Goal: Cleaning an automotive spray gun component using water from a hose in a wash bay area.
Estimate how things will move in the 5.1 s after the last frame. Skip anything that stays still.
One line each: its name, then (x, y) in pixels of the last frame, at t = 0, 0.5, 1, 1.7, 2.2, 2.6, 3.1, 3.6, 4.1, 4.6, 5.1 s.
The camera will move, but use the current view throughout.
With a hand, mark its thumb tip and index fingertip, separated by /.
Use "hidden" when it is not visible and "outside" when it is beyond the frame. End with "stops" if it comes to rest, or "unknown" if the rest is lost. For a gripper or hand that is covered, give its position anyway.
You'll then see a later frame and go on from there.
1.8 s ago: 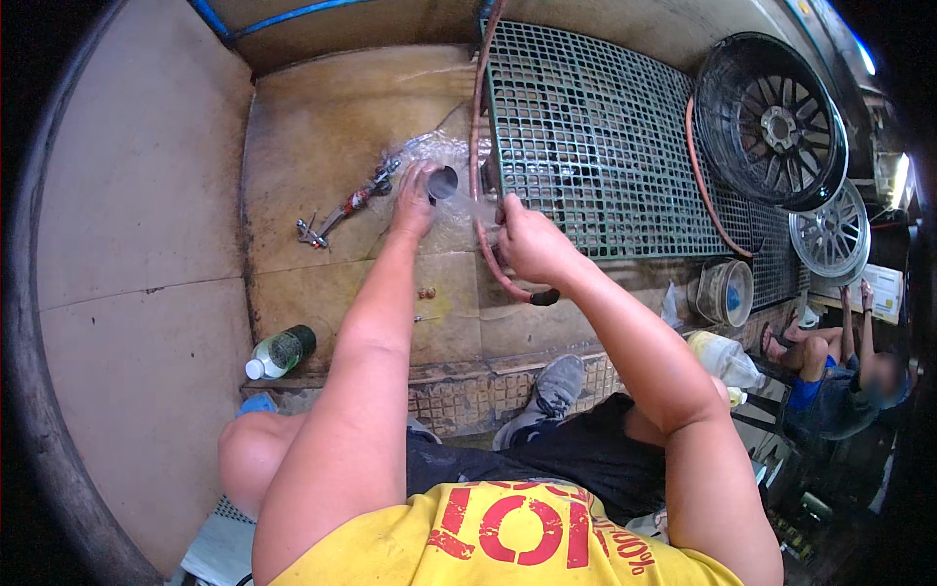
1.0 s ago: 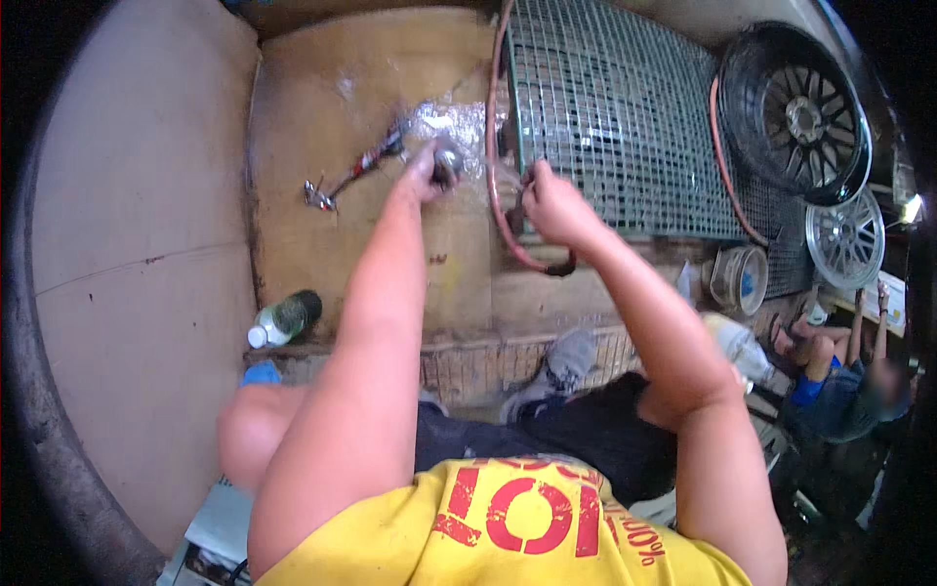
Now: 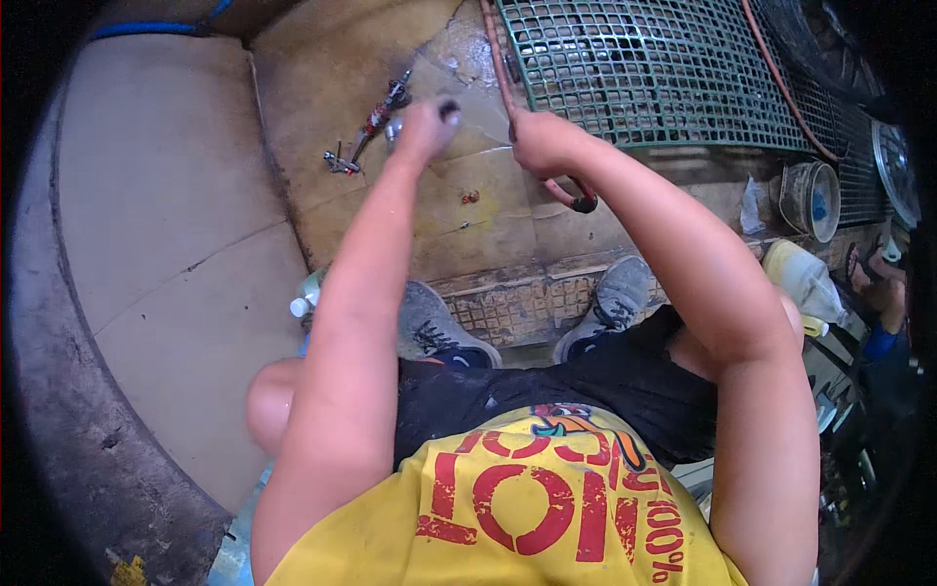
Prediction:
reddish rubber water hose: (509, 111) (527, 144) (523, 136) (510, 145) (488, 123) (493, 128) (497, 136) (517, 146) (517, 144) (511, 144) (476, 140)
small red and silver spray gun parts: (468, 196) (476, 188) (487, 160) (478, 133) (466, 129) hidden hidden hidden hidden hidden (462, 95)
left hand: (458, 122)/(450, 108) (469, 193)/(471, 181) (477, 138)/(484, 140) (473, 123)/(478, 117) (457, 119)/(463, 116) (489, 127)/(493, 125) (509, 112)/(507, 99) (494, 121)/(490, 118) (510, 111)/(511, 104) (515, 109)/(516, 110) (481, 78)/(491, 83)
right hand: (525, 152)/(521, 134) (529, 198)/(524, 184) (531, 191)/(529, 180) (534, 149)/(540, 136) (517, 163)/(512, 151) (527, 151)/(532, 141) (544, 176)/(568, 153) (582, 170)/(585, 162) (587, 169)/(591, 158) (581, 156)/(590, 150) (561, 139)/(570, 130)

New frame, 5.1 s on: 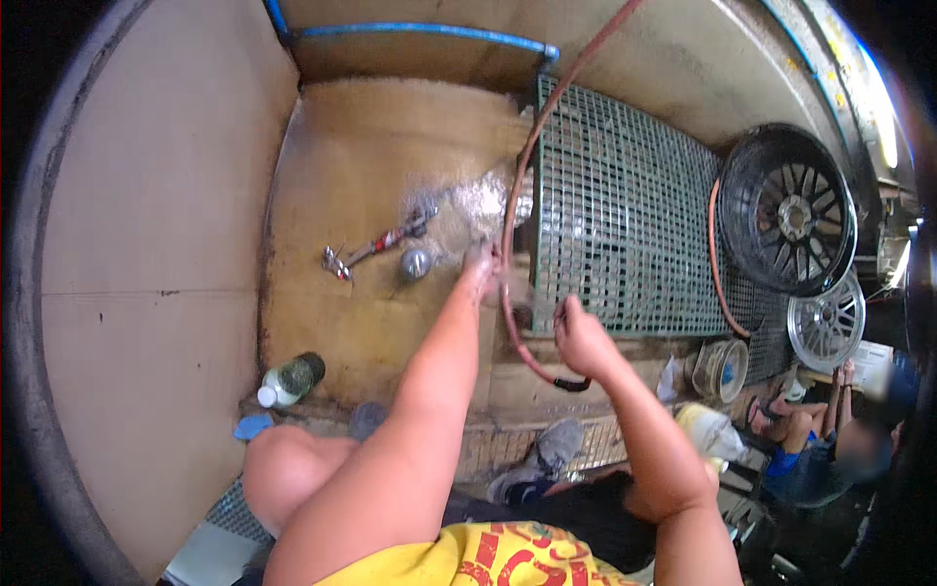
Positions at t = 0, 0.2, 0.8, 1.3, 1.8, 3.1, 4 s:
reddish rubber water hose: (507, 305) (532, 319) (534, 334) (541, 320) (533, 317) stops
small red and silver spray gun parts: (493, 255) (502, 263) (484, 260) (512, 242) (502, 264) (494, 269) (498, 254)
left hand: (508, 244)/(514, 252) (501, 247)/(508, 248) (477, 240)/(477, 241) (507, 227)/(514, 230) (500, 251)/(515, 257) (497, 246)/(506, 251) (497, 243)/(502, 239)
right hand: (574, 327)/(580, 321) (590, 353)/(596, 344) (553, 393)/(553, 380) (570, 373)/(576, 362) (577, 349)/(582, 342) (563, 350)/(579, 343) (563, 350)/(577, 341)

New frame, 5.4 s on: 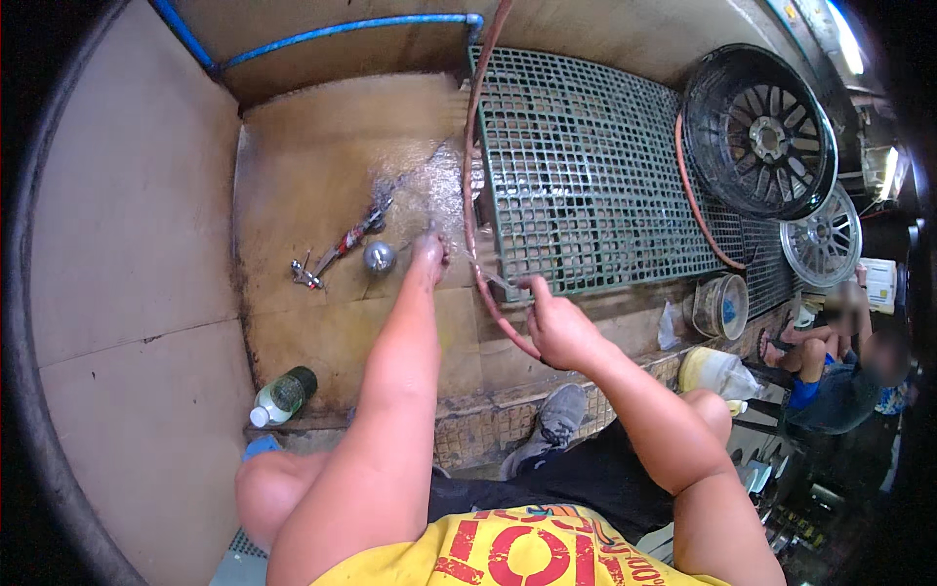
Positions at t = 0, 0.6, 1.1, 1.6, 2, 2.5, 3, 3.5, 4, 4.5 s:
reddish rubber water hose: (480, 284) (469, 253) (469, 256) (473, 252) (465, 272) (465, 295) (492, 319) (499, 314) (489, 313) (480, 294)
small red and silver spray gun parts: (444, 251) (438, 246) (439, 251) (441, 255) (455, 263) (476, 273) (499, 286) (499, 242) (452, 259) hidden
left hand: (433, 219)/(443, 233) (440, 224)/(446, 227) (434, 231)/(439, 229) (436, 229)/(445, 230) (437, 233)/(446, 235) (464, 268)/(475, 272) (493, 271)/(503, 276) (494, 230)/(500, 229) (445, 249)/(455, 250) (461, 290)/(467, 290)
right hand: (519, 321)/(531, 286) (505, 323)/(520, 293) (505, 324)/(521, 293) (507, 323)/(524, 290) (507, 327)/(527, 296) (535, 309)/(545, 300) (550, 315)/(561, 307) (551, 316)/(561, 306) (534, 334)/(544, 322) (531, 345)/(550, 329)

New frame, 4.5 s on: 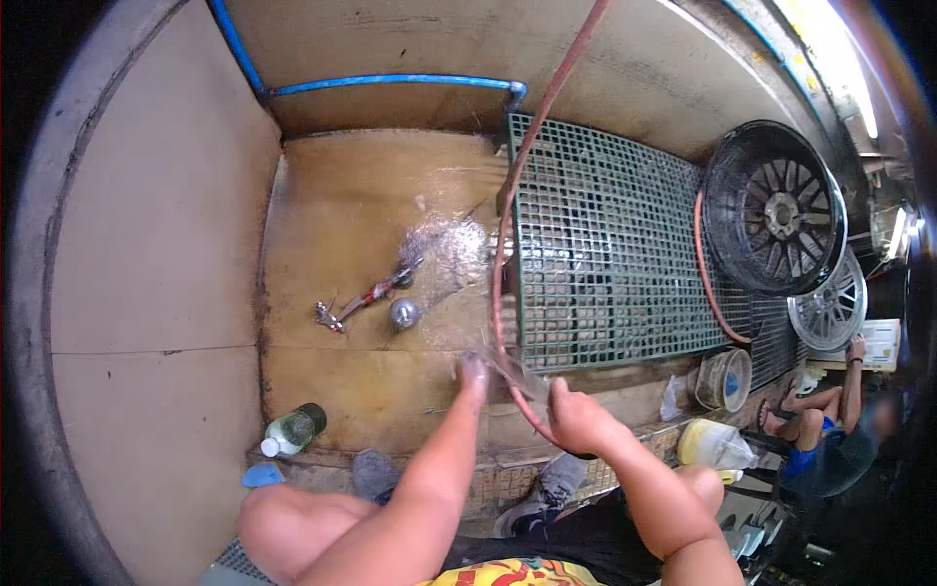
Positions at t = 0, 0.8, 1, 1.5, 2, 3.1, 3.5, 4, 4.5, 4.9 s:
reddish rubber water hose: (502, 360) (506, 367) (513, 360) (511, 362) (513, 357) (516, 362) (507, 368) (514, 357) (507, 379) (499, 381)
small red and silver spray gun parts: hidden hidden hidden (480, 325) (424, 376) (360, 377) (395, 408) (417, 401) (488, 343) (466, 351)
left hand: (479, 350)/(485, 350) (479, 312)/(477, 305) (479, 325)/(477, 323) (487, 319)/(487, 327) (430, 374)/(418, 371) (359, 368)/(362, 372) (398, 405)/(389, 407) (415, 393)/(405, 392) (487, 327)/(492, 327) (470, 327)/(477, 328)
right hand: (545, 412)/(563, 399) (546, 447)/(546, 436) (538, 416)/(554, 408) (549, 390)/(567, 377) (549, 398)/(556, 386) (546, 400)/(555, 390) (542, 390)/(562, 378) (553, 401)/(558, 390) (551, 398)/(561, 389) (537, 394)/(557, 385)

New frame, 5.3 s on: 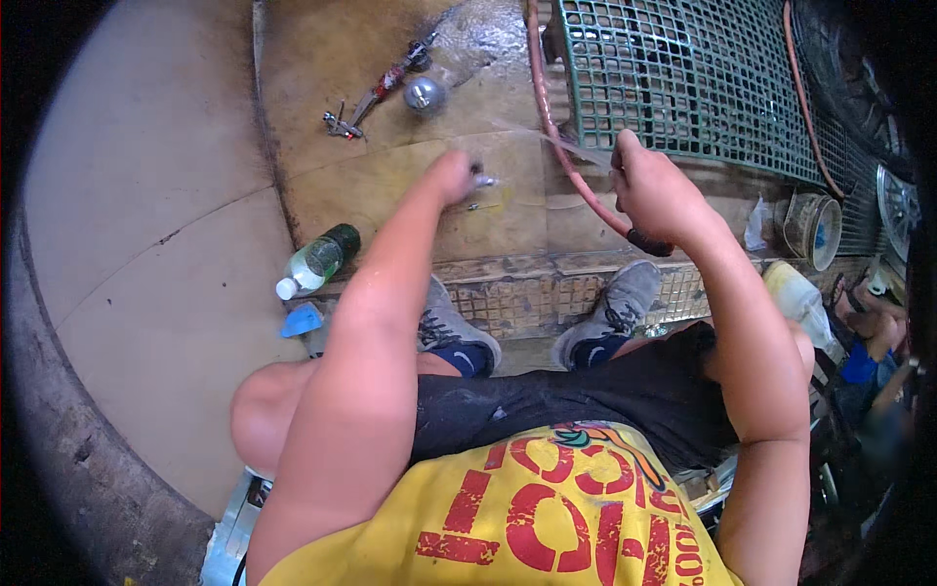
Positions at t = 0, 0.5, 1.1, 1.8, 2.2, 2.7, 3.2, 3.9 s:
reddish rubber water hose: (556, 149) (552, 143) (554, 148) (544, 119) (540, 125) (536, 123) (541, 123) (531, 147)
small red and silver spray gun parts: (482, 179) (461, 192) (478, 250) (482, 127) (493, 127) (481, 128) (488, 129) (488, 111)
left hand: (486, 182)/(477, 172) (464, 198)/(462, 194) (473, 244)/(464, 241) (479, 108)/(491, 108) (480, 104)/(488, 98) (470, 107)/(477, 100) (470, 107)/(475, 100) (492, 104)/(481, 98)
right hand: (600, 175)/(625, 158) (590, 199)/(596, 188) (600, 220)/(594, 210) (587, 190)/(595, 182) (598, 197)/(597, 181) (597, 193)/(597, 178) (592, 189)/(597, 175) (596, 183)/(608, 175)

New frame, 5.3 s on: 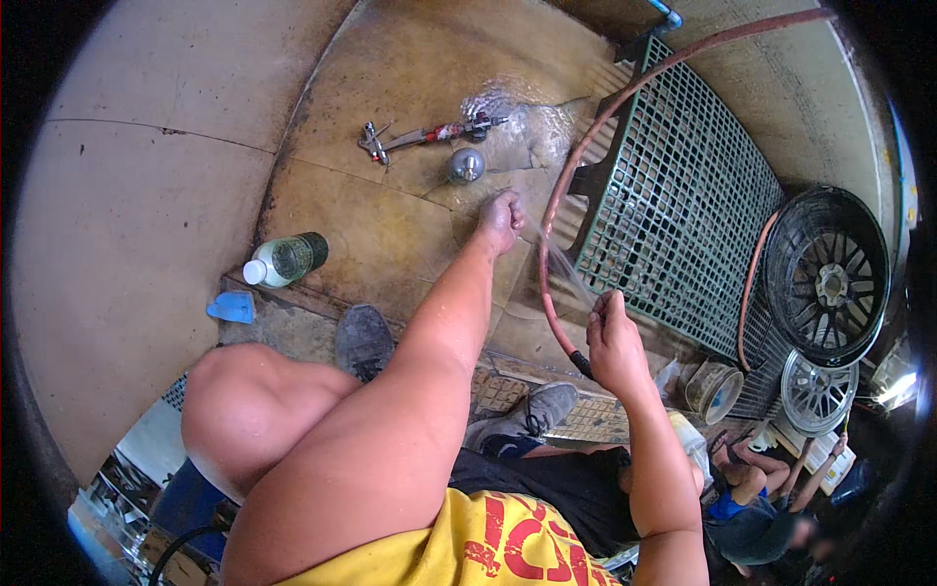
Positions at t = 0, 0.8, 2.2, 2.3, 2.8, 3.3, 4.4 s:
left hand: (517, 192)/(509, 199) (521, 198)/(518, 189) (503, 190)/(511, 193) (505, 190)/(512, 194) (504, 191)/(511, 194) (510, 186)/(515, 191) (521, 186)/(528, 191)

